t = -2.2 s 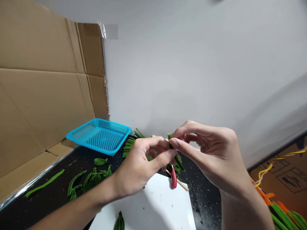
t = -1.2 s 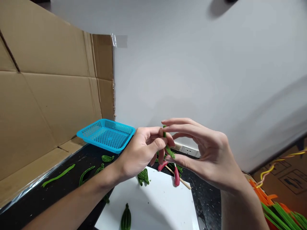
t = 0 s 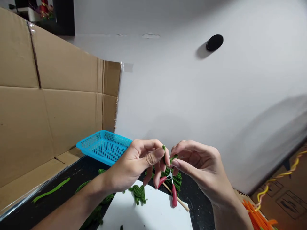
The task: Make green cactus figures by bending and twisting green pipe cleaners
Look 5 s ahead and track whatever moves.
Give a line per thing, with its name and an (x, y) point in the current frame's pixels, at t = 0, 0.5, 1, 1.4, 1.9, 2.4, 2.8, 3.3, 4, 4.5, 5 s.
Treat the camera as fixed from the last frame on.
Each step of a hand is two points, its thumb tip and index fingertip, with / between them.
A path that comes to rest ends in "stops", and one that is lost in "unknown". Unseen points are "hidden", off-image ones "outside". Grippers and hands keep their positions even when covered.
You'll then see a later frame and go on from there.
short green pipe cleaner: (171, 158) (165, 155) (170, 154) (169, 157) (170, 158) (170, 163) (170, 162) (168, 167) (169, 155) (164, 147) (161, 146)
left hand: (168, 148)/(168, 166) (163, 139)/(165, 151) (166, 143)/(168, 153) (166, 146)/(168, 158) (173, 157)/(165, 169) (171, 163)/(166, 170) (171, 160)/(169, 169) (170, 165)/(165, 173) (169, 151)/(169, 149) (167, 145)/(162, 155) (163, 141)/(156, 153)
right hand: (170, 165)/(173, 156) (175, 151)/(171, 149) (177, 151)/(180, 144) (172, 153)/(174, 141) (172, 160)/(175, 144) (170, 165)/(173, 154) (170, 162)/(169, 154) (168, 167)/(165, 158) (172, 156)/(174, 152) (167, 149)/(170, 151) (165, 148)/(162, 150)

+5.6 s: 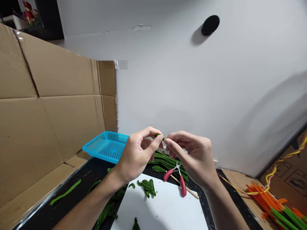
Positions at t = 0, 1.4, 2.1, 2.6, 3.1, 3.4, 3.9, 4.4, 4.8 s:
left hand: (166, 138)/(163, 143) (163, 137)/(162, 141) (164, 135)/(161, 143) (168, 139)/(165, 144) (167, 138)/(164, 142) (166, 135)/(163, 142) (172, 143)/(168, 148) (167, 141)/(160, 146) (163, 142)/(161, 150)
right hand: (163, 141)/(165, 146) (170, 143)/(170, 137) (169, 141)/(163, 143) (172, 139)/(163, 142) (170, 140)/(162, 137) (166, 141)/(164, 133) (170, 146)/(169, 138) (170, 141)/(161, 140) (173, 141)/(165, 145)

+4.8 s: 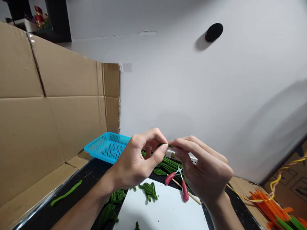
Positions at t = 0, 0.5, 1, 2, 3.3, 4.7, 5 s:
short green pipe cleaner: (168, 145) (168, 144) (166, 143) (166, 153) (173, 146) (166, 143) (165, 146)
left hand: (168, 145)/(166, 153) (158, 145)/(164, 153) (160, 145)/(164, 153) (166, 153)/(162, 160) (172, 148)/(171, 155) (169, 144)/(164, 150) (170, 145)/(161, 154)
right hand: (177, 145)/(171, 149) (172, 143)/(167, 150) (168, 143)/(167, 150) (179, 162)/(170, 155) (171, 153)/(176, 153) (176, 147)/(168, 146) (173, 148)/(167, 147)

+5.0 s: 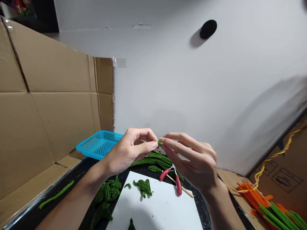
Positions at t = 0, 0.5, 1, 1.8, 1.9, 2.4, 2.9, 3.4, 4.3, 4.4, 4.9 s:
left hand: (163, 141)/(155, 150) (162, 140)/(155, 149) (164, 142)/(159, 151) (159, 147)/(160, 156) (158, 147)/(159, 156) (162, 141)/(162, 146) (165, 144)/(161, 149) (159, 147)/(159, 153) (163, 143)/(158, 149) (164, 143)/(158, 149) (164, 141)/(160, 148)
right hand: (166, 144)/(161, 144) (165, 145)/(157, 142) (165, 142)/(159, 146) (160, 144)/(166, 155) (161, 145)/(167, 155) (163, 142)/(162, 142) (168, 141)/(164, 148) (159, 142)/(165, 152) (168, 144)/(162, 145) (169, 144)/(163, 147) (168, 139)/(164, 148)

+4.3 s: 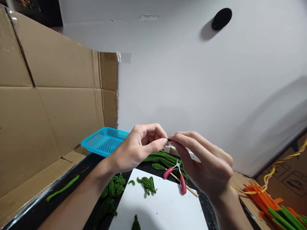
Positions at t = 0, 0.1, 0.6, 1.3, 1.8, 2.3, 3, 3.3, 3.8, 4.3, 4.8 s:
left hand: (172, 141)/(166, 147) (174, 141)/(166, 147) (173, 139)/(168, 146) (163, 141)/(169, 149) (171, 138)/(169, 146) (173, 143)/(171, 151) (166, 143)/(168, 153) (169, 140)/(170, 147) (173, 134)/(168, 149) (170, 130)/(158, 145) (168, 136)/(163, 146)
right hand: (176, 142)/(170, 143) (178, 142)/(172, 145) (177, 137)/(173, 146) (176, 140)/(176, 152) (176, 143)/(174, 147) (177, 141)/(185, 159) (170, 137)/(182, 156) (175, 132)/(182, 154) (176, 133)/(180, 152) (170, 133)/(174, 151) (168, 136)/(180, 156)

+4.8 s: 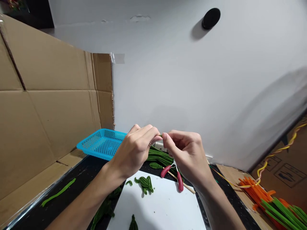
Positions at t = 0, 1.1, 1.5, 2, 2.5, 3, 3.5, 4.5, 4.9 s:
short green pipe cleaner: (161, 135) (166, 142) (164, 137) (165, 141) (166, 135) (169, 133) (163, 136) (159, 135) (160, 136)
left hand: (161, 135)/(157, 145) (163, 140)/(164, 149) (164, 130)/(154, 149) (169, 133)/(153, 152) (166, 131)/(164, 147) (171, 136)/(170, 149) (166, 140)/(161, 152) (160, 136)/(163, 131) (160, 137)/(165, 130)
right hand: (161, 134)/(173, 154) (167, 135)/(180, 161) (168, 141)/(166, 148) (164, 149)/(167, 152) (170, 133)/(168, 142) (172, 133)/(171, 134) (166, 139)/(167, 145) (162, 137)/(155, 136) (164, 136)/(156, 140)

